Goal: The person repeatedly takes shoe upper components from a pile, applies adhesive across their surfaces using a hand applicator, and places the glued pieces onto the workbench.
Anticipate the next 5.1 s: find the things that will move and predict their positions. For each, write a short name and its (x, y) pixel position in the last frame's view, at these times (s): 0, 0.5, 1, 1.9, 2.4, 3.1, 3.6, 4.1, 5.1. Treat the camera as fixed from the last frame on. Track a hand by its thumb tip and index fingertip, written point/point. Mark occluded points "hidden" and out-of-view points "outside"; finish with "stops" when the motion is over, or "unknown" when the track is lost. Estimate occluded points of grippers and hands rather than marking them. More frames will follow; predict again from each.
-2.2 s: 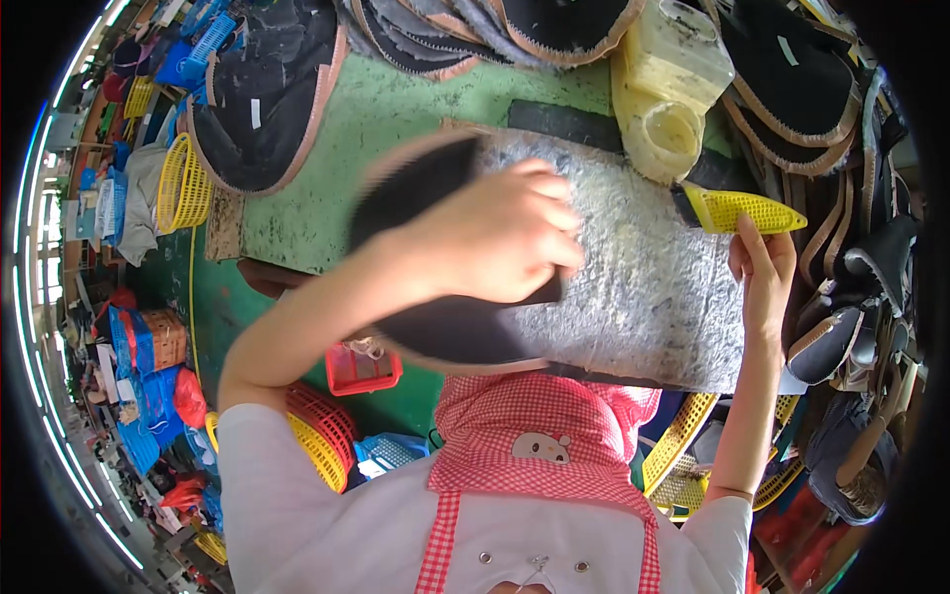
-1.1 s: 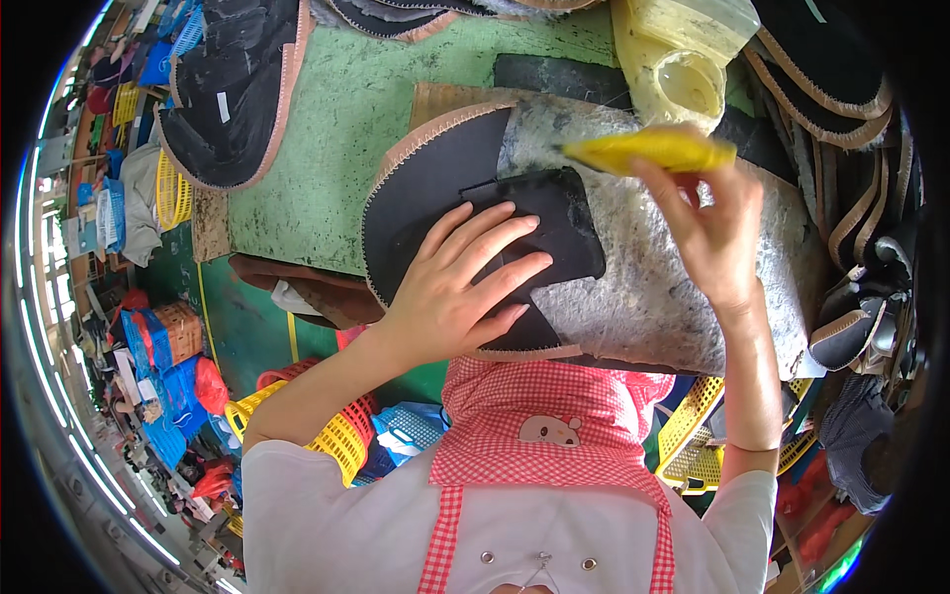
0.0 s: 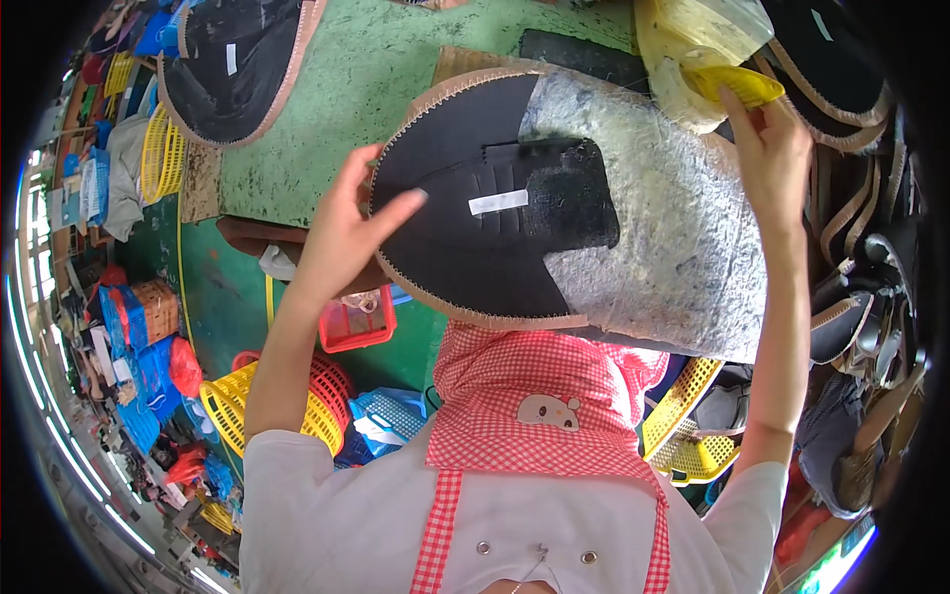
yellow glue brush: (733, 86) (520, 125) (629, 276) (743, 161) (706, 187) (705, 212) (771, 107) (768, 119) (799, 176)
black shoe upper with tan trim: (493, 203) (479, 208) (479, 210) (496, 219) (495, 181) (199, 105) (245, 68) stops
black shoe upper with tan trim: outside outside outside outside outside outside outside hidden (231, 188)
left hand: (418, 196)/(397, 153) (366, 182)/(375, 187) (374, 184)/(381, 189) (431, 172)/(454, 132) (451, 282)/(496, 271) (171, 135)/(147, 128) outside unknown
right hand: (739, 100)/(750, 106) (508, 141)/(521, 130) (620, 279)/(594, 271) (743, 172)/(742, 181) (709, 186)/(707, 170) (705, 218)/(707, 221) (761, 112)/(759, 109) (766, 125)/(764, 117) (806, 186)/(798, 181)

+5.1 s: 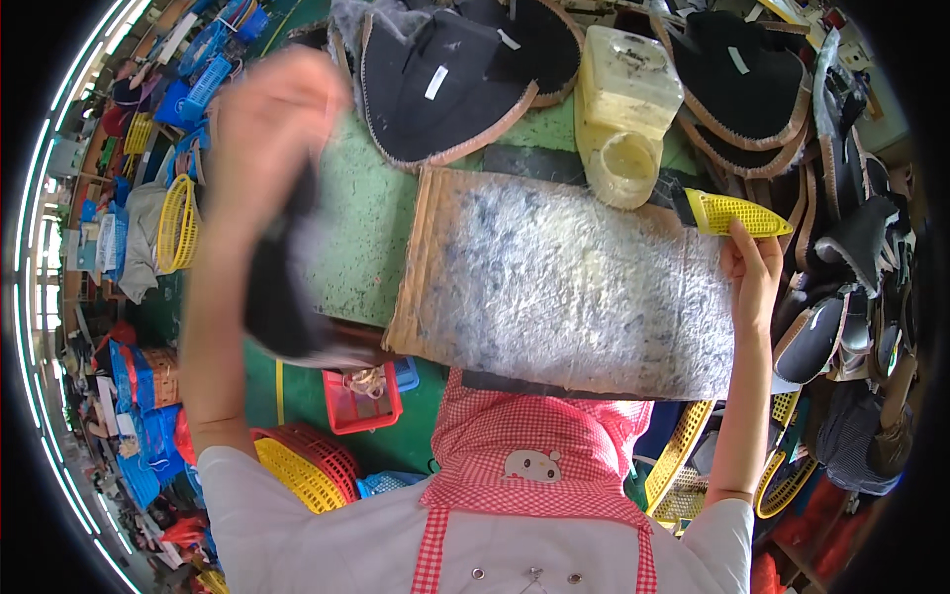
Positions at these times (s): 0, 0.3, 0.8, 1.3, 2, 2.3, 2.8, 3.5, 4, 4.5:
yellow glue brush: (732, 215) (721, 250) (619, 207) (634, 309) (708, 159) (553, 175) (547, 331) (654, 146) (672, 249) (629, 266)
black shoe upper with tan trim: (294, 275) (471, 287) (474, 276) (472, 278) (464, 281) (471, 279) (470, 281) (465, 284) (459, 303) (471, 270)
left hand: (316, 118)/(323, 124) (556, 271)/(569, 260) (499, 305)/(526, 279) (499, 309)/(529, 280) (370, 247)/(358, 216) (373, 267)/(385, 273) (383, 269)/(393, 275) (441, 219)/(446, 180) (383, 273)/(404, 224) (444, 363)/(504, 321)
right hand: (739, 221)/(733, 220) (720, 251)/(712, 242) (617, 221)/(627, 222) (626, 319)/(619, 306) (707, 154)/(708, 155) (548, 194)/(562, 192) (555, 324)/(524, 327) (647, 161)/(663, 160) (671, 257)/(676, 252) (625, 271)/(621, 255)

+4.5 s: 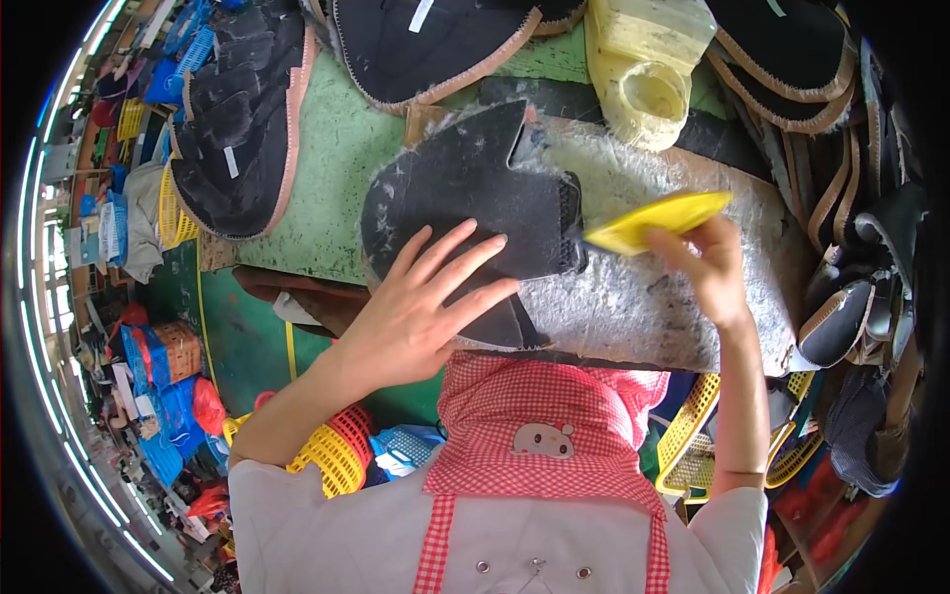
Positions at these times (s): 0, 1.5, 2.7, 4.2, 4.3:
yellow glue brush: (656, 220) (744, 161) (640, 164) (387, 206) (396, 243)
black shoe upper with tan trim: (468, 223) (227, 208) stops
black shoe upper with tan trim: (422, 36) (319, 41) (453, 224) (444, 241) (446, 240)
left hand: (443, 328)/(509, 280) outside (485, 263)/(512, 234) (353, 198)/(372, 196) (355, 200)/(374, 197)
right hand: (651, 225)/(647, 206) (750, 165)/(747, 164) (637, 182)/(640, 163) (422, 217)/(389, 205) (433, 241)/(392, 232)

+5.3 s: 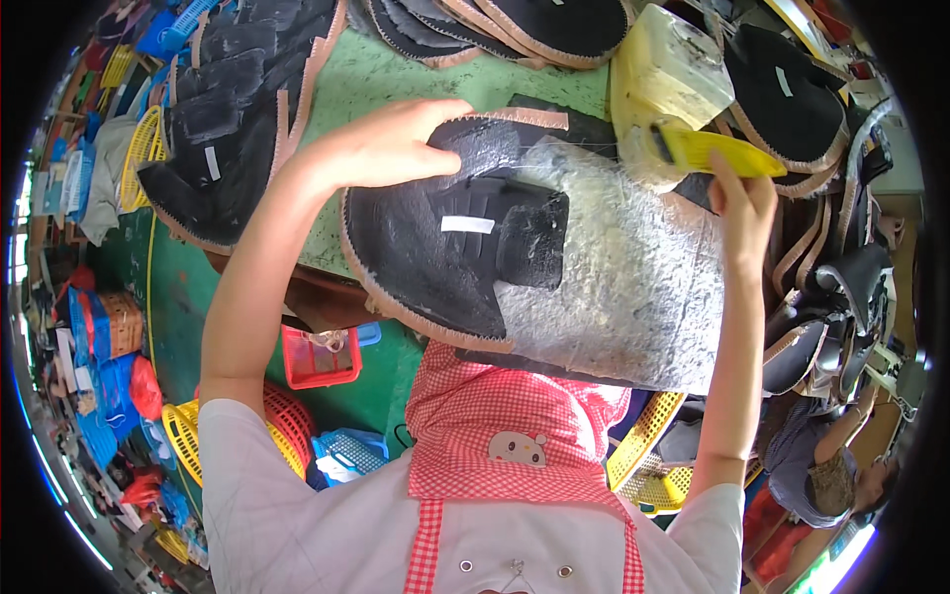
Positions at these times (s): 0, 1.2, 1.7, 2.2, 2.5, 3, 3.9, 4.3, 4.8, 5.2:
yellow glue brush: (717, 151) (623, 193) (709, 196) (723, 174) (728, 182) (727, 214) (616, 248) (586, 268) (719, 190) (679, 160)
black shoe upper with tan trim: (457, 227) (460, 226) (223, 218) stops
black shoe upper with tan trim: (564, 22) (564, 22) (564, 22) (558, 9) outside (458, 257) (456, 248) (459, 248) (470, 248) (477, 249)
left hand: (444, 161)/(466, 124) (442, 310)/(477, 293) (170, 207)/(131, 185) outside outside (544, 217)/(593, 203) (494, 310)/(538, 260) (461, 268)/(480, 247) (414, 229)/(430, 208) (355, 218)/(363, 222)
right hand: (718, 157)/(715, 172) (636, 211)/(640, 209) (700, 194)/(697, 183) (719, 177)/(717, 166) (726, 184)/(725, 172) (731, 222)/(724, 218) (626, 259)/(624, 238) (593, 274)/(572, 242) (691, 197)/(688, 185) (672, 163)/(668, 169)

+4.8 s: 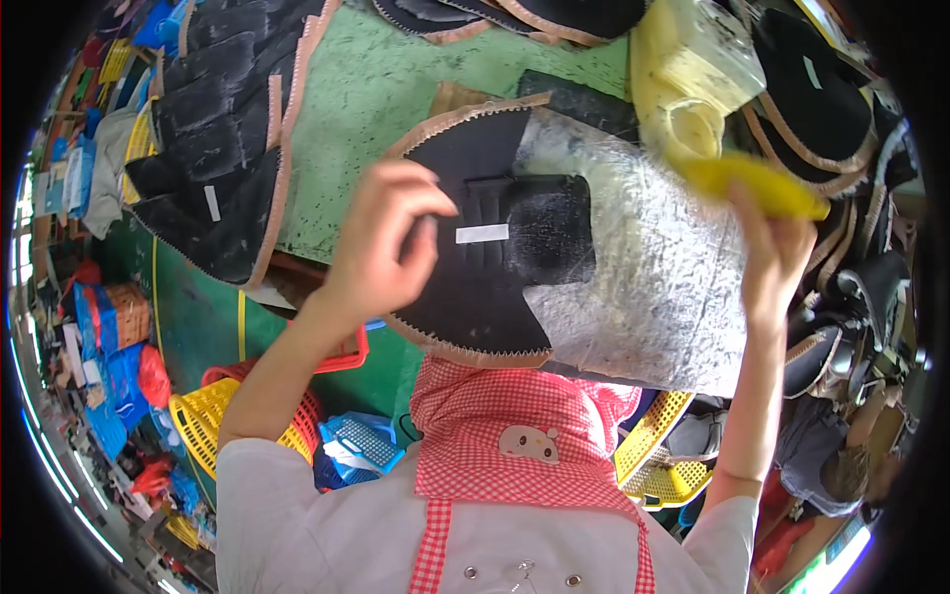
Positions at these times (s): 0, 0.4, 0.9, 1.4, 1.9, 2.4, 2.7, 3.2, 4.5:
yellow glue brush: (750, 184) (706, 148) (430, 251) (465, 245) (570, 117) (756, 184) (722, 229) (660, 246) (704, 255)
black shoe upper with tan trim: (478, 235) (476, 236) (467, 247) (466, 247) (467, 228) (461, 226) (483, 254) (472, 219) (209, 240)
left hand: (416, 217)/(432, 195) (353, 206)/(362, 209) (360, 206)/(372, 214) (356, 202)/(369, 212) (342, 183)/(350, 185) (431, 148)/(416, 118) (406, 186)/(434, 98) (425, 314)/(486, 285) (190, 249)/(145, 239)
right hand: (719, 191)/(716, 176) (698, 151)/(693, 157) (477, 246)/(444, 239) (504, 235)/(465, 227) (573, 137)/(582, 113) (750, 181)/(749, 179) (714, 236)/(719, 238) (662, 238)/(659, 218) (682, 252)/(678, 289)

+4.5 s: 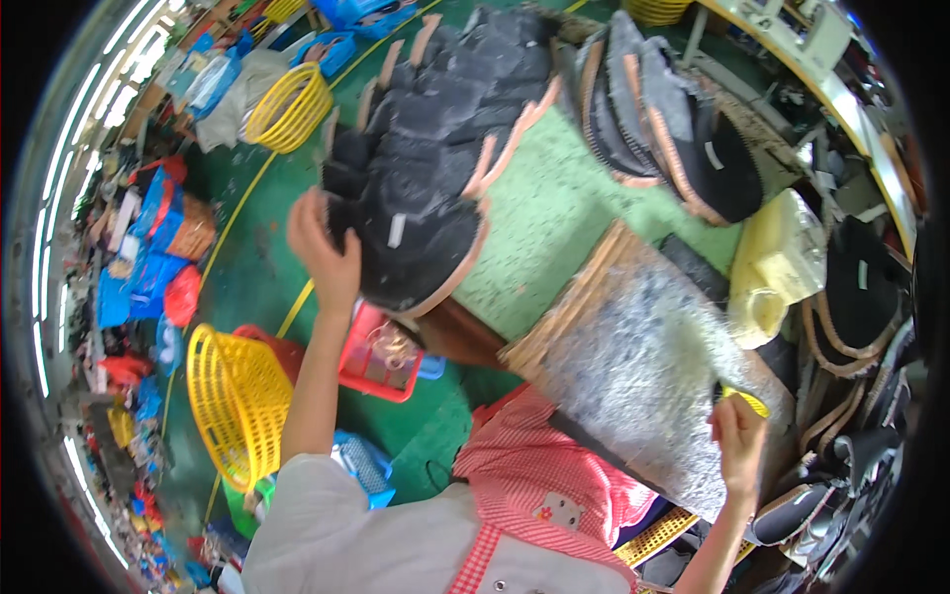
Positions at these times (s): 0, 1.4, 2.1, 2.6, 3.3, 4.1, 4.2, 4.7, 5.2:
yellow glue brush: (742, 401) (744, 401) (744, 404) (745, 409) (718, 371) (730, 344) (738, 348) (706, 375) (790, 323)
black shoe upper with tan trim: (714, 160) (730, 159) (532, 338) (581, 334) (581, 331) (584, 329) (583, 328) (591, 332) (583, 335)
stack of fur-lined shoe uppers: (646, 111) (700, 186) (714, 235) stops
left hand: (349, 227)/(316, 191) (684, 67)/(672, 57) (604, 330)/(618, 304) (613, 399)/(654, 380) (617, 392)/(644, 386) (617, 388)/(640, 384) (616, 381)/(635, 377) (611, 345)/(624, 342) (561, 274)/(543, 254)
right hand: (727, 396)/(715, 423) (781, 140)/(792, 141) (752, 412)/(761, 390) (753, 412)/(758, 404) (724, 370)/(731, 359) (721, 349)/(732, 355) (716, 355)/(727, 352) (692, 391)/(696, 369) (792, 330)/(789, 348)

